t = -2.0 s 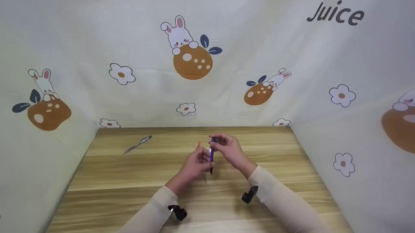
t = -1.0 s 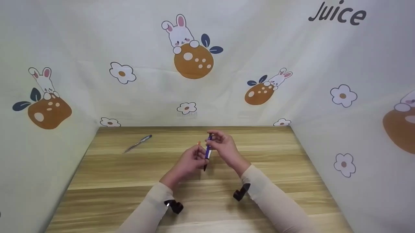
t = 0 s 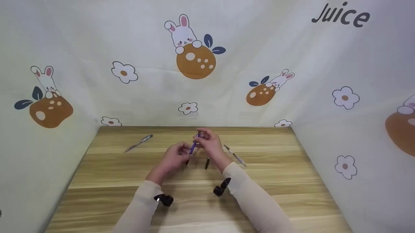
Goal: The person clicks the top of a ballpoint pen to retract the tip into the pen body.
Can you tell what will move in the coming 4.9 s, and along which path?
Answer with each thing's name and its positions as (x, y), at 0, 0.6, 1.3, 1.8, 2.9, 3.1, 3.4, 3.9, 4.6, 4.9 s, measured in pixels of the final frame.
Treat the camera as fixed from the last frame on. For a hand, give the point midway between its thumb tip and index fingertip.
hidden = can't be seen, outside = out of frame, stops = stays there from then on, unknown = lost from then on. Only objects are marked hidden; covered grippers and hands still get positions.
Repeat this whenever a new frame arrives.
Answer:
purple pen with black grip: (193, 148) (185, 146) (177, 145) (173, 145) (163, 144) (160, 144) (156, 144) (151, 145) (146, 146) (145, 146)
left hand: (189, 155) (181, 154) (172, 152) (168, 151) (159, 149) (156, 149) (152, 149) (146, 150) (141, 150) (141, 150)
right hand: (193, 136) (187, 135) (180, 135) (177, 135) (177, 137) (177, 137) (177, 139) (178, 143) (180, 145) (180, 145)

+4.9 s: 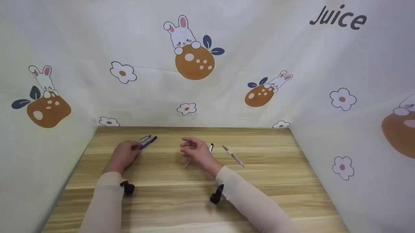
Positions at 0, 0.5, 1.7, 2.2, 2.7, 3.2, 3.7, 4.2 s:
left hand: (139, 151) (138, 151) (164, 148) (172, 152) (179, 154) (182, 156) (184, 156) (189, 159)
right hand: (179, 146) (179, 146) (201, 152) (209, 154) (210, 154) (207, 152) (203, 147) (200, 144)

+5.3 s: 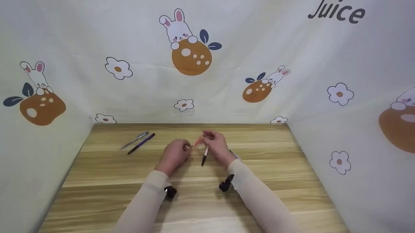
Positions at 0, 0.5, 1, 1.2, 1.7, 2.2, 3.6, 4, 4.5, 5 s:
translucent orange pen: (194, 147) (196, 144) (196, 144) (196, 144) (197, 143) (198, 144) (203, 149) (207, 149) stops
left hand: (188, 150) (189, 149) (191, 148) (191, 148) (192, 148) (194, 149) (201, 156) (205, 157) stops

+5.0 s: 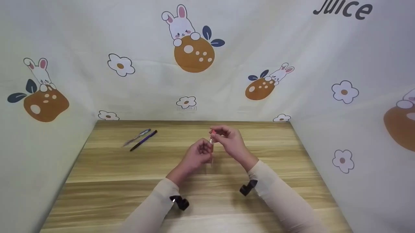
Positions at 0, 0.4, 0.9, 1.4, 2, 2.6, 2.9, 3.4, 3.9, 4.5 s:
translucent orange pen: (211, 146) (212, 145) (211, 145) (206, 145) (199, 145) (192, 143) (187, 144) (180, 144) (176, 143) (170, 143)
left hand: (209, 154) (210, 154) (208, 154) (204, 154) (195, 153) (186, 151) (182, 150) (177, 148) (171, 148) (165, 148)
right hand: (208, 134) (209, 133) (208, 133) (204, 133) (199, 133) (194, 133) (191, 133) (187, 133) (182, 134) (177, 135)

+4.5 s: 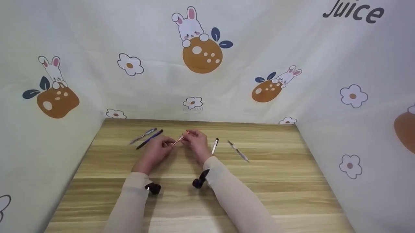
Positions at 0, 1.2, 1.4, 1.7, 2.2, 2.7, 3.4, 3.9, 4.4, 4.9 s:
translucent orange pen: (176, 142) (161, 141) (160, 141) stops
left hand: (171, 147) (158, 144) (156, 144) (155, 144) (155, 144) (152, 146) (156, 142) (176, 144) (195, 151) (202, 153)
right hand: (182, 135) (178, 138) (178, 140) (180, 144) (180, 149) (182, 151) (191, 149) (208, 149) (222, 150) (225, 151)

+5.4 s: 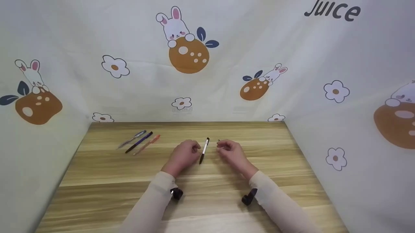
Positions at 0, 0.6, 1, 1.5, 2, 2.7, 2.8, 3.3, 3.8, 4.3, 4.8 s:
left hand: (197, 154) (201, 155) (201, 156) (201, 156) (202, 155) (207, 153) (206, 153) (207, 152) (207, 153) stops
right hand: (215, 149) (216, 149) (216, 150) (216, 152) (217, 152) (217, 140) (217, 140) (215, 140) (212, 139) (207, 138) (204, 137)

